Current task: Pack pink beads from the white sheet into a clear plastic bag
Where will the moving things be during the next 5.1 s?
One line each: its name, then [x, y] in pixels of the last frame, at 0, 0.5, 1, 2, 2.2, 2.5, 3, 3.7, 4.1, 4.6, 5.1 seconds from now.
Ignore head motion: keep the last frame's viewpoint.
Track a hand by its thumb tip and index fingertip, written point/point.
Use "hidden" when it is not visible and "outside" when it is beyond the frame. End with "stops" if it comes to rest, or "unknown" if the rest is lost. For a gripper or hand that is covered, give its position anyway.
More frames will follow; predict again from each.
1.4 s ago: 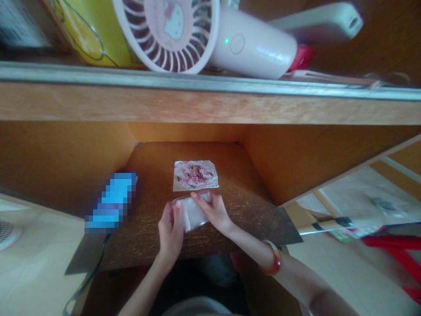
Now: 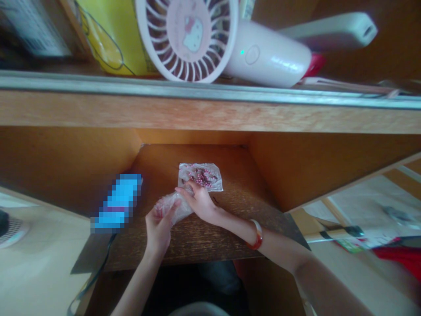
stack of clear zip bags: [174, 206] [180, 202] [179, 200] [182, 198] [183, 200] [187, 216] [187, 219] [187, 219] [178, 197] [166, 166] [164, 173]
left hand: [180, 203]/[176, 197] [169, 194]/[176, 196] [177, 196]/[177, 194] [164, 196]/[163, 194] [168, 200]/[169, 198] [172, 216]/[170, 214] [182, 219]/[175, 215] [184, 220]/[178, 218] unknown
right hand: [177, 188]/[183, 194] [180, 191]/[187, 189] [180, 192]/[187, 188] [187, 175]/[183, 178] [189, 180]/[187, 179] [194, 190]/[193, 197] [191, 188]/[194, 199] [191, 191]/[186, 198] unknown

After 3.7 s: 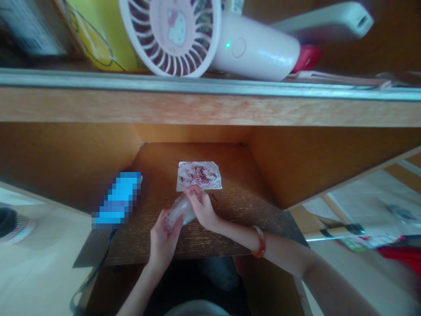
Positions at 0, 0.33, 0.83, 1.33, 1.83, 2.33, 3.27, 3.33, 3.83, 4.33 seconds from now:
stack of clear zip bags: [180, 212] [171, 191] [159, 162] [160, 169] stops
single small clear zip bag: hidden hidden hidden hidden hidden [160, 169] [201, 150] [201, 152] [208, 151] [207, 149]

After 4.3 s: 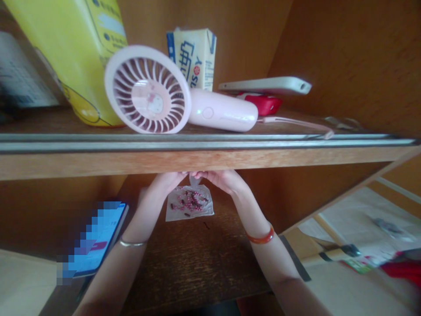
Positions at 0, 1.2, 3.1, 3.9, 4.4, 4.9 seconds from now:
single small clear zip bag: [195, 179] [190, 183] [161, 190] [163, 188] [163, 188] [176, 186]
left hand: [193, 158]/[185, 172] [193, 191]/[201, 171] [167, 165]/[170, 165] [171, 171]/[171, 168] [174, 163]/[177, 165] [184, 173]/[183, 174]
right hand: [198, 165]/[194, 174] [194, 187]/[193, 185] [172, 169]/[172, 167] [170, 184]/[170, 183] [173, 180]/[172, 182] [180, 164]/[180, 163]

